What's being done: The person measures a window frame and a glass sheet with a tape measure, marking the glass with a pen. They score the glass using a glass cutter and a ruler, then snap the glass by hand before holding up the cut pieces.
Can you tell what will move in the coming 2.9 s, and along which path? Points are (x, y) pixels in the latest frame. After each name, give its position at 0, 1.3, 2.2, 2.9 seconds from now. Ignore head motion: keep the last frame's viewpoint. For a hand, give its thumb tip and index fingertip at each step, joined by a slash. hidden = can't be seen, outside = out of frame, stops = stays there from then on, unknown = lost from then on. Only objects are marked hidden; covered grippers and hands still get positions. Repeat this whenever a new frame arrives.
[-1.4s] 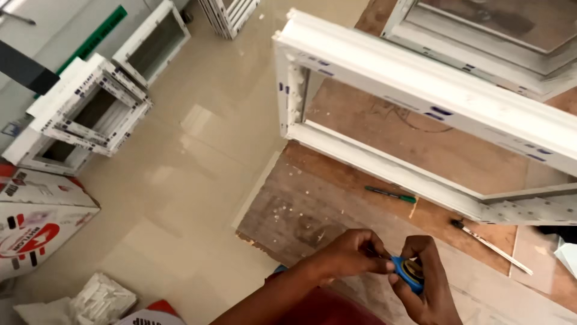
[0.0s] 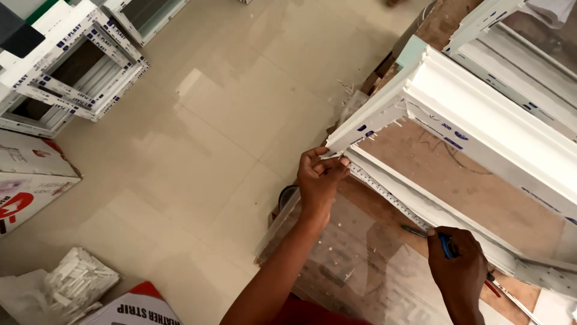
blue tape measure: (448, 246) (445, 242) outside outside
left hand: (345, 159)/(328, 149) (345, 161)/(331, 142) (337, 145)/(319, 128) (344, 149)/(328, 134)
right hand: (431, 232)/(436, 234) (429, 229)/(435, 232) (569, 301)/(574, 306) (576, 279)/(574, 279)

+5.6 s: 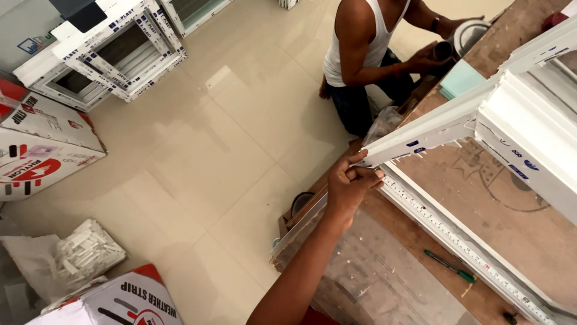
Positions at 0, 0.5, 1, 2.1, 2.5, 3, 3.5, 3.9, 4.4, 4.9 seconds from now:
blue tape measure: (469, 255) (472, 257) outside outside outside outside outside outside outside outside
left hand: (380, 173)/(367, 153) (383, 174)/(368, 153) (366, 163)/(355, 145) (354, 148)/(348, 134) (319, 141)/(316, 129) unknown

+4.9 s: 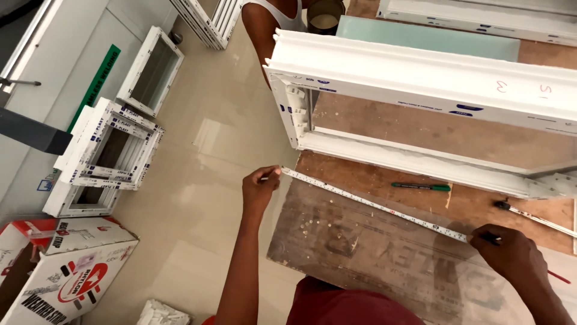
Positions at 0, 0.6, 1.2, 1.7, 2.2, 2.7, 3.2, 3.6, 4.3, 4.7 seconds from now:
blue tape measure: (489, 238) (495, 228) outside outside outside (574, 252) outside outside outside outside
green marker pen: (421, 186) (421, 186) (421, 186) (421, 186) (421, 186) (462, 188) outside outside outside outside
green pen cap: (439, 188) (439, 188) (439, 188) (439, 188) (439, 188) (559, 216) outside outside outside outside
left hand: (278, 171)/(278, 168) (281, 171)/(281, 170) (331, 177)/(318, 165) (576, 296)/outside (541, 282)/(538, 256) (541, 280)/(547, 249) (561, 306)/(563, 254) outside/(574, 251) outside/(576, 250) outside/(576, 249)
right hand: (471, 239)/(476, 238) (477, 227)/(481, 226) (544, 230)/(551, 229) outside (532, 221)/(530, 210) (471, 195)/(465, 183) outside outside outside outside

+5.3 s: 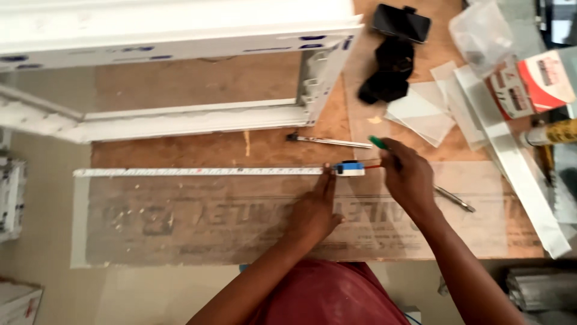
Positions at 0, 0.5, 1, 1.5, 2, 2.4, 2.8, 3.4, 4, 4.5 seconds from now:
blue tape measure: (350, 168) (351, 172) (347, 172) (366, 177) (366, 178) (365, 179) (365, 179) (341, 188) (331, 249) (328, 265)
green marker pen: (388, 152) (362, 135) (315, 148) (306, 177) (303, 176) (302, 177) (303, 175) (323, 197) (314, 272) (309, 293)
green pen cap: (378, 143) (331, 146) stops
left hand: (342, 222)/(331, 171) (339, 223)/(332, 173) (339, 221)/(332, 186) (337, 219)/(334, 212) (339, 222)/(334, 215) (342, 226)/(333, 214) (341, 228)/(333, 213) (326, 217)/(326, 182) (287, 283)/(285, 277) (308, 278)/(307, 272)
right hand: (387, 151)/(388, 140) (363, 141)/(364, 131) (318, 164)/(314, 155) (305, 176)/(304, 167) (304, 176)/(305, 169) (304, 175)/(305, 168) (305, 175)/(305, 167) (338, 193)/(328, 181) (326, 258)/(318, 241) (324, 274)/(316, 257)

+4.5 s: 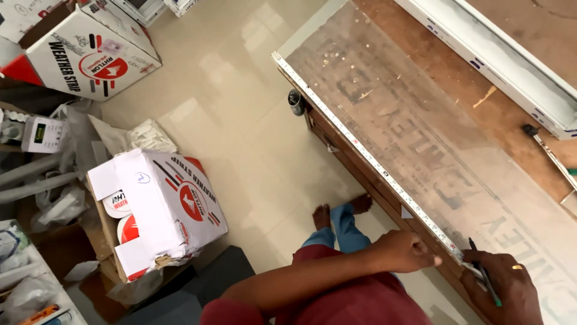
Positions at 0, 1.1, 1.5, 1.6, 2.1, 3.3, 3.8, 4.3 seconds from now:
blue tape measure: (475, 271) (479, 279) (481, 280) (481, 279) (483, 283) (430, 269) (321, 264) (309, 270)
green marker pen: (485, 273) (462, 238) (464, 233) (462, 233) (462, 236) (519, 280) outside outside
left hand: (440, 263)/(421, 258) (444, 256)/(441, 262) (444, 252)/(443, 263) (444, 254)/(443, 264) (447, 254)/(444, 268) (421, 251)/(425, 254) (330, 242)/(328, 250) (319, 260)/(315, 250)
right hand: (462, 273)/(467, 256) (452, 226)/(452, 217) (448, 224)/(443, 217) (446, 225)/(442, 217) (447, 228)/(444, 221) (501, 261)/(500, 253) (523, 311)/(514, 297) outside

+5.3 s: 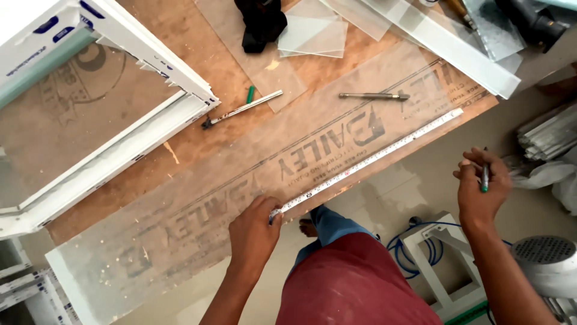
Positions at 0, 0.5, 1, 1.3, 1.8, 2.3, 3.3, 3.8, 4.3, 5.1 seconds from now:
blue tape measure: (271, 217) (249, 228) (227, 239) (227, 240) (223, 240) (222, 239) (223, 237) (224, 233) (170, 203) (160, 199)
green marker pen: (484, 175) (471, 163) (429, 192) (383, 209) (297, 220) (294, 221) (294, 220) (311, 216) (313, 203) (312, 186)
left hand: (281, 213)/(279, 206) (262, 224)/(254, 209) (239, 235)/(233, 225) (238, 235)/(232, 226) (231, 235)/(228, 234) (231, 235)/(228, 234) (231, 234)/(229, 232) (230, 231)/(227, 226) (185, 201)/(183, 195) (175, 195)/(174, 193)
right hand: (468, 161)/(473, 150) (463, 154)/(449, 144) (423, 180)/(416, 168) (368, 196)/(366, 186) (279, 223)/(277, 217) (276, 224)/(275, 219) (276, 222)/(275, 218) (293, 216)/(294, 209) (304, 191)/(300, 183) (292, 189)/(306, 165)

